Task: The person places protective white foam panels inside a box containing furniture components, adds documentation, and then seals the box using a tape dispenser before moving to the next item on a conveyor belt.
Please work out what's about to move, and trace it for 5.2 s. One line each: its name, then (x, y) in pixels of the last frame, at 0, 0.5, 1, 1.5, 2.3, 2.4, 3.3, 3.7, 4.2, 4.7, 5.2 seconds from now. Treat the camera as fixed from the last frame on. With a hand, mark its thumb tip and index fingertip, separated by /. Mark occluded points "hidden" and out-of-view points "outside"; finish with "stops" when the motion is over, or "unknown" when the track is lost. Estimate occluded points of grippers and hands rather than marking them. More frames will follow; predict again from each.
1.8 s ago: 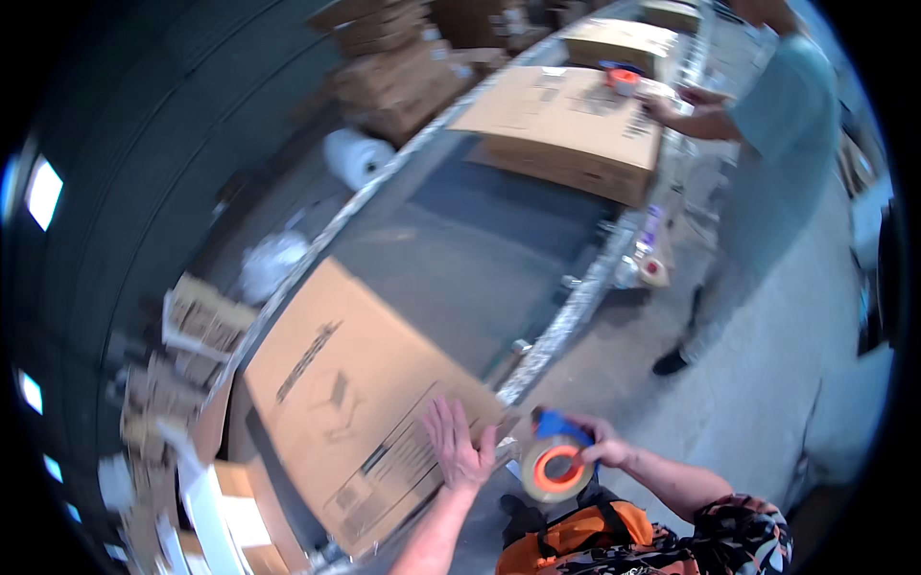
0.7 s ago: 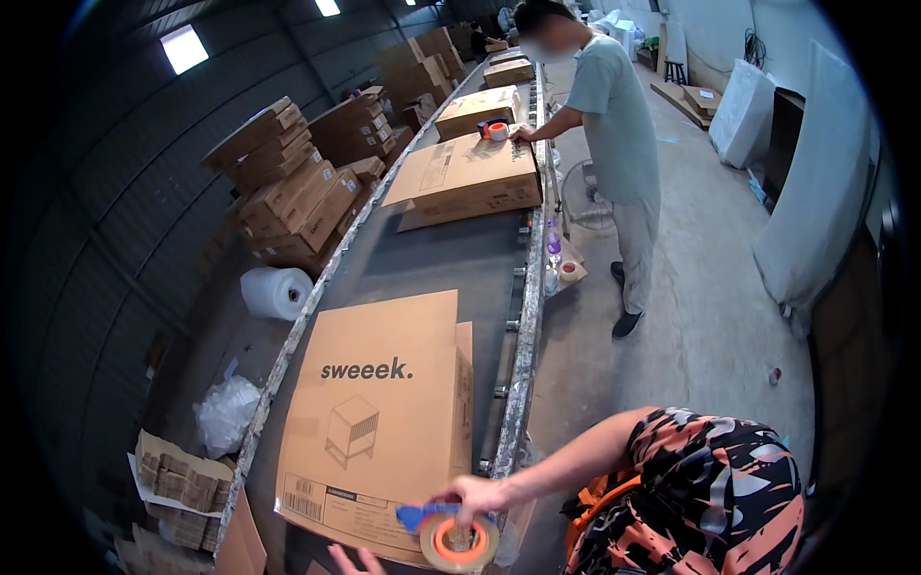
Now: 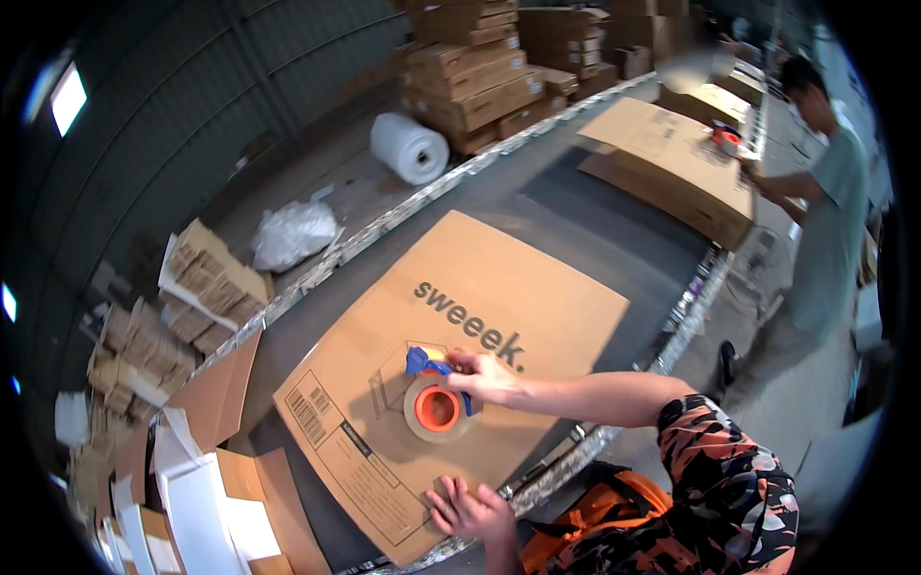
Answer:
blue and orange tape dispenser: (435, 398) (418, 433) (418, 433) (418, 433) (418, 433) (418, 433) (418, 433) (443, 398) (706, 356) (709, 426) (638, 464)
cardboard box printed sweeek: (446, 374) (446, 363) (480, 411) (534, 463) (578, 379) (565, 378) (530, 385) (525, 387) (545, 392) (556, 384) (581, 375)
left hand: (475, 487)/(455, 484) (397, 510)/(401, 513) (451, 526)/(398, 523) (451, 545)/(399, 534) (538, 502)/(536, 449) (541, 504)/(539, 452) (610, 440)/(604, 399) (607, 435)/(602, 394) (617, 435)/(610, 385) (608, 440)/(620, 373) (615, 437)/(641, 370)
right hand: (444, 385)/(447, 370) (431, 266)/(448, 265) (531, 334)/(560, 333) (608, 460)/(618, 398) (610, 470)/(600, 459) (658, 438)/(646, 431) (565, 428)/(576, 418) (462, 381)/(490, 374) (697, 348)/(679, 315) (698, 441)/(692, 428) (634, 486)/(627, 461)

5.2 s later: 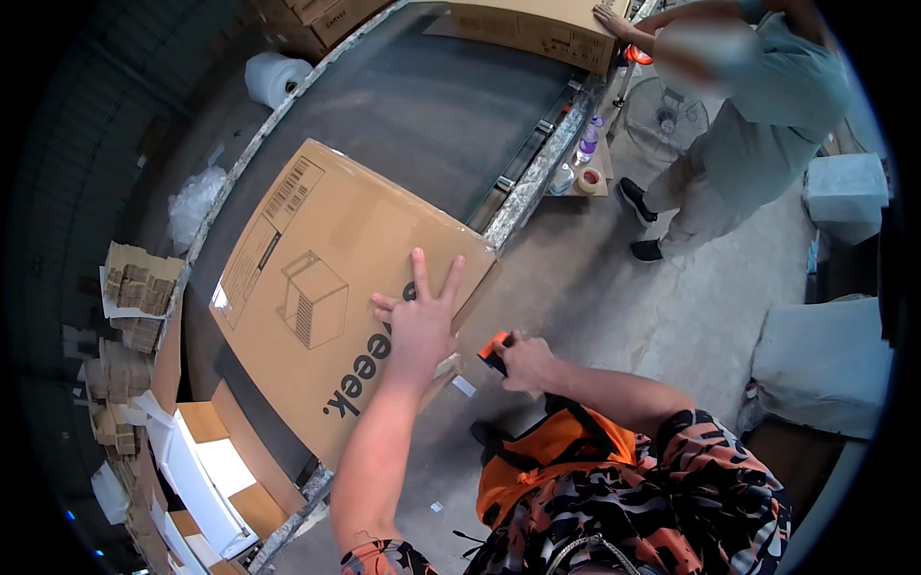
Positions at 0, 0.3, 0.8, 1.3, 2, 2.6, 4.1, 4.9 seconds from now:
blue and orange tape dispenser: (504, 356) (546, 365) (297, 429) (447, 430) (571, 252) (470, 379) (331, 433) (333, 414)
cardboard box printed sweeek: (343, 287) (346, 290) (328, 291) (352, 292) (359, 294) (379, 271) (402, 322) (429, 328)
left hand: (442, 337)/(452, 261) (393, 420)/(347, 366) (391, 427)/(324, 389) (374, 439)/(397, 416) (363, 467)/(385, 444) (515, 297)/(492, 276) (367, 430)/(400, 398) (368, 432)/(398, 405)
right hand: (507, 381)/(499, 352) (552, 377)/(552, 341) (321, 401)/(330, 378) (433, 449)/(432, 436) (593, 265)/(567, 257) (480, 398)/(487, 347) (328, 444)/(337, 414) (332, 432)/(333, 410)

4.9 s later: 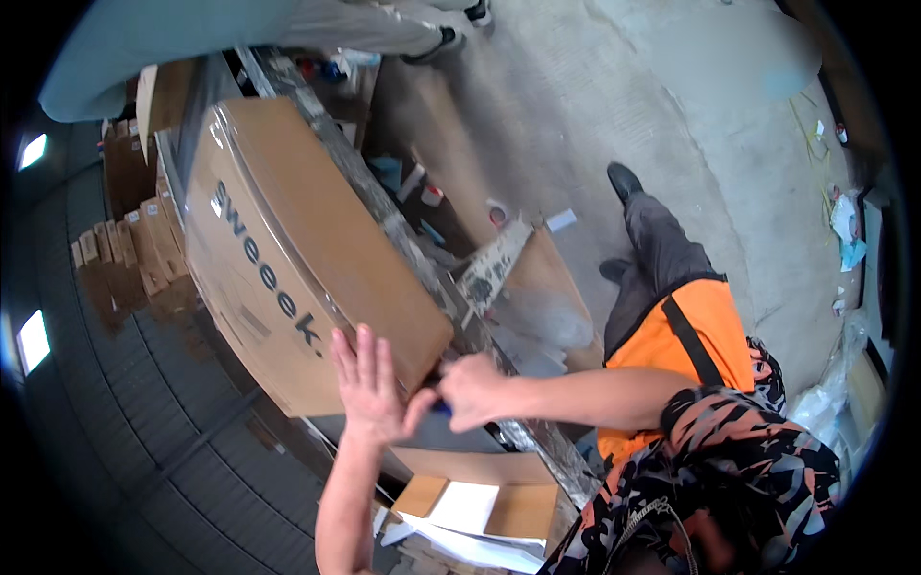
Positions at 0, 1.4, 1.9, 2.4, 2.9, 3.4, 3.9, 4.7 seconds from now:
blue and orange tape dispenser: (440, 402) (250, 15) (201, 38) (200, 38) (273, 6) (251, 27) (369, 13) outside
cardboard box printed sweeek: (295, 259) (209, 218) (195, 195) (172, 171) (196, 163) (183, 154) (305, 259) (239, 229)
left hand: (432, 388)/(383, 338) (283, 95)/(212, 105) (270, 84)/(223, 119) (284, 67)/(215, 105) (291, 94)/(240, 93) (276, 76)/(221, 100) (203, 208)/(209, 214) (380, 223)/(304, 274)
right hand: (465, 416)/(451, 397) (328, 31)/(306, 52) (281, 46)/(264, 80) (290, 55)/(278, 97) (374, 43)/(358, 81) (356, 54)/(339, 98) (464, 16)/(443, 41) outside

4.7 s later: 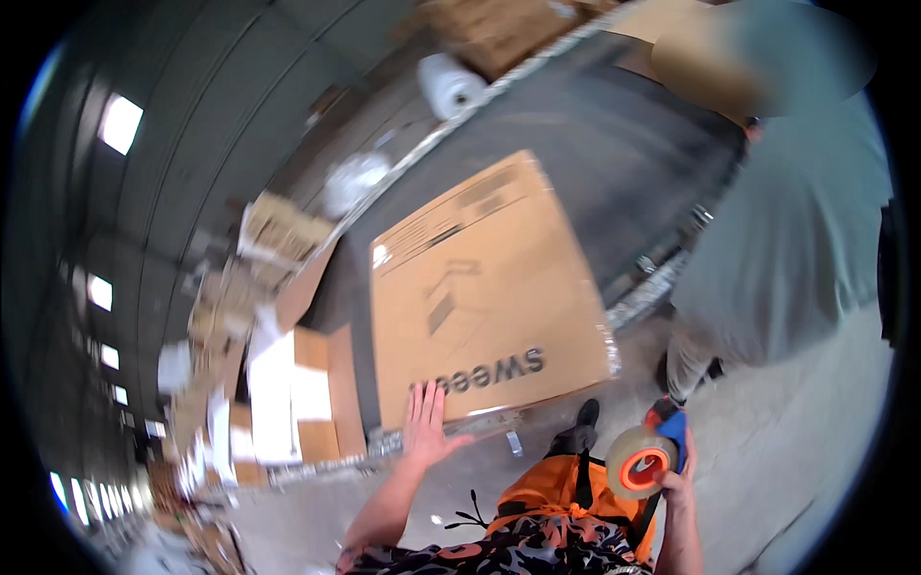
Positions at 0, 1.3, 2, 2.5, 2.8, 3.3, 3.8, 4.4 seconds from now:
blue and orange tape dispenser: (648, 454) (415, 457) (272, 485) (282, 444) (258, 454) stops
cardboard box printed sweeek: (482, 295) (497, 238) stops
white foam panel: hidden (223, 441) (223, 441) (223, 441) (223, 441) (204, 437) (218, 443) (213, 443)
left hand: (472, 440)/(440, 389) (438, 493)/(432, 483) outside outside (296, 552)/(300, 553) (237, 483)/(232, 473) (270, 465)/(268, 451) (253, 464)/(247, 451)
right hand: (660, 476)/(677, 413) (413, 477)/(399, 428) (284, 482)/(284, 465) (289, 435)/(284, 420) (247, 448)/(258, 448) (227, 447)/(230, 443) (233, 457)/(240, 454) (235, 465)/(243, 462)

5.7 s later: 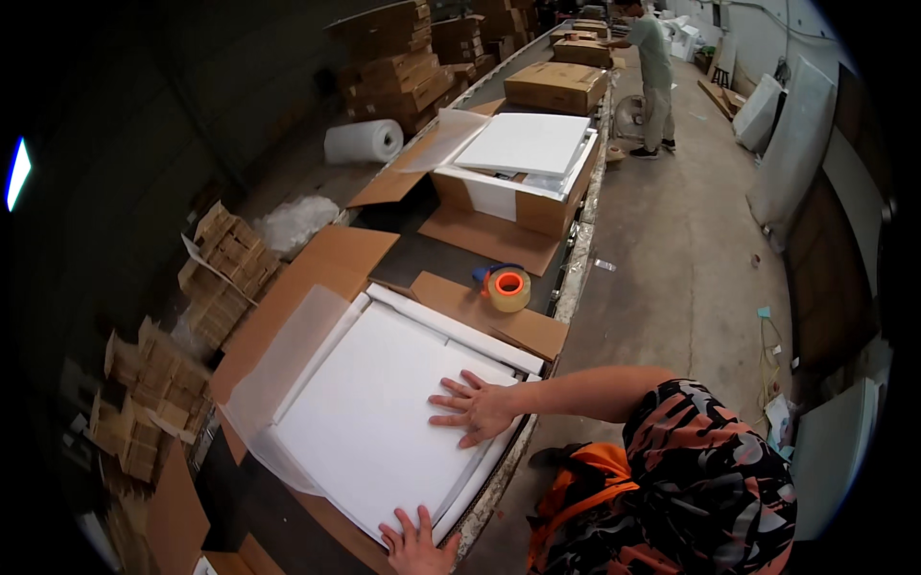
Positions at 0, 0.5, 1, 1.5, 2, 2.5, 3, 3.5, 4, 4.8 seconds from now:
blue and orange tape dispenser: (504, 286) (504, 286) (504, 286) (504, 286) (504, 286) (508, 276) (478, 291) (525, 156) (570, 113) (574, 102)
white foam panel: (389, 417) (388, 414) (384, 401) (389, 381) (400, 379) stops
white foam panel: (524, 142) (524, 142) (524, 142) (524, 142) (524, 142) (524, 142) (524, 142) (524, 142) (540, 129) (534, 115)
left hand: (457, 537)/(418, 508) (457, 541)/(421, 508) (440, 532)/(417, 505) (426, 523)/(384, 505) (431, 532)/(396, 523) (510, 296)/(485, 280) (495, 309)/(481, 311) (549, 194)/(544, 181) (557, 163)/(535, 157) (552, 173)/(529, 154)
right hand: (460, 445)/(432, 417) (483, 476)/(450, 438) (461, 465)/(430, 428) (454, 477)/(422, 443) (648, 392)/(634, 379) (705, 378)/(708, 373) (680, 316)/(684, 314) (575, 147)/(557, 143) (574, 116)/(574, 123) (565, 106)/(554, 91)

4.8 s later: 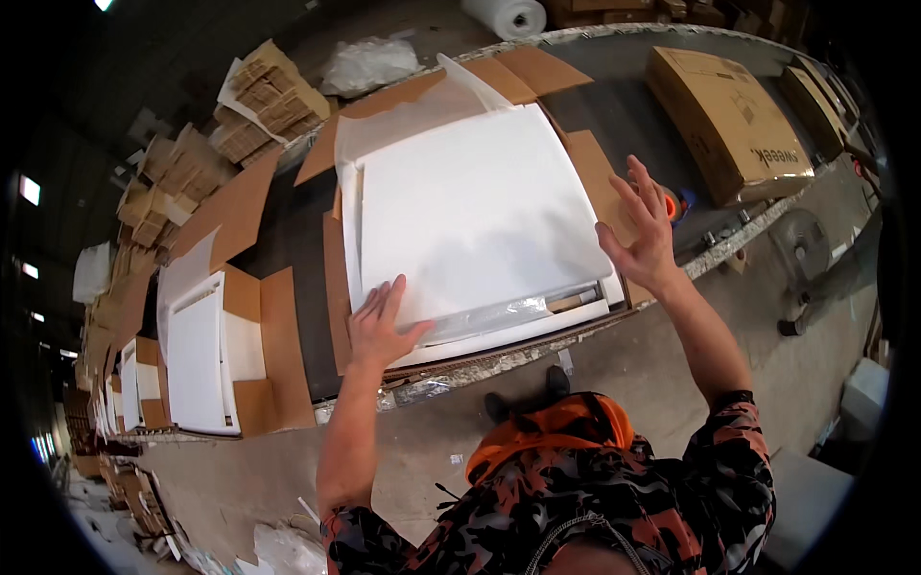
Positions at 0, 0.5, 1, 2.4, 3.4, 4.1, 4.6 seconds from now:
white foam panel: (475, 216) (492, 191) (517, 200) (518, 225) (511, 226) (504, 230) (504, 230)
foam-lined cardboard box with lid: (475, 237) (475, 237) (475, 237) (475, 237) (475, 237) (494, 245) (500, 231)
left hand: (428, 319)/(400, 277) (435, 286)/(424, 253) (457, 310)/(469, 253) (479, 355)/(483, 311) (496, 371)/(479, 329) (494, 358)/(494, 325) (494, 355)/(502, 322)
right hand: (606, 227)/(613, 182) (456, 346)/(432, 319) (466, 348)/(450, 320) (523, 339)/(525, 293) (529, 339)/(536, 272) (619, 69)/(636, 82) (634, 130)/(635, 124)

